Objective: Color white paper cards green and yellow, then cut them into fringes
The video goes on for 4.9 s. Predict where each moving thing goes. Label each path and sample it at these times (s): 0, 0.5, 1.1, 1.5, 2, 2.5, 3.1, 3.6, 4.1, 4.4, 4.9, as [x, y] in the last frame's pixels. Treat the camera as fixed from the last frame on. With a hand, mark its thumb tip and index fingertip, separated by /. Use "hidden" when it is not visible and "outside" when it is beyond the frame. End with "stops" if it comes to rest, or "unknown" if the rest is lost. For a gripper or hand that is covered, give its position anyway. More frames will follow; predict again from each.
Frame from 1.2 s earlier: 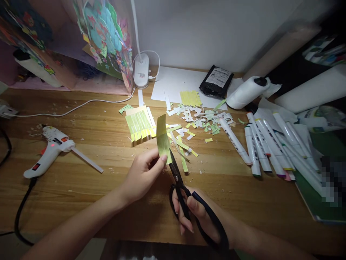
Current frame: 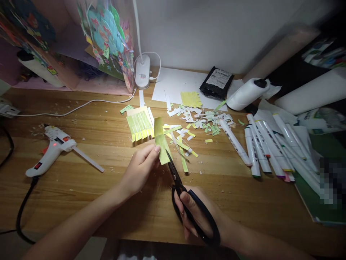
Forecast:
black scissors: [180, 188] [180, 189] [180, 189] [181, 189] [180, 194] [182, 193] [183, 193] [184, 196] [186, 196] [185, 195] [186, 185]
green and yellow paper card: [161, 142] [164, 147] [168, 151] [169, 152] [167, 161] [169, 162] [172, 167] [173, 178] [176, 182] stops
left hand: [161, 147]/[159, 162] [166, 152]/[158, 169] [170, 155]/[161, 173] [171, 157]/[162, 174] [163, 152]/[158, 168] [167, 154]/[159, 170] [168, 156]/[162, 173] [166, 155]/[157, 171] [170, 158]/[161, 173] [171, 158]/[166, 173] [171, 158]/[168, 173]
right hand: [181, 192]/[178, 212] [187, 192]/[177, 212] [189, 191]/[175, 210] [185, 189]/[178, 209] [190, 199]/[174, 217] [185, 197]/[174, 214] [183, 191]/[177, 213] [188, 198]/[179, 222] [189, 193]/[178, 223] [188, 193]/[179, 230] [187, 180]/[179, 212]

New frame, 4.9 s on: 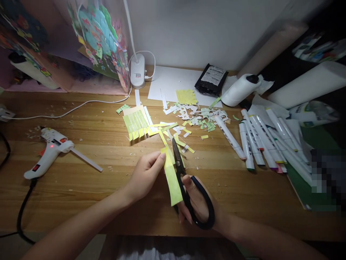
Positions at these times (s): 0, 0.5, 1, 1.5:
black scissors: [183, 181] [194, 167] [179, 184] [178, 185]
green and yellow paper card: [171, 176] [178, 159] [152, 130] [159, 137]
left hand: [167, 154]/[164, 169] [179, 169]/[172, 183] [158, 148]/[154, 159] [164, 154]/[158, 165]
right hand: [183, 175]/[176, 206] [176, 171]/[180, 178] [191, 187]/[170, 205] [185, 194]/[175, 210]

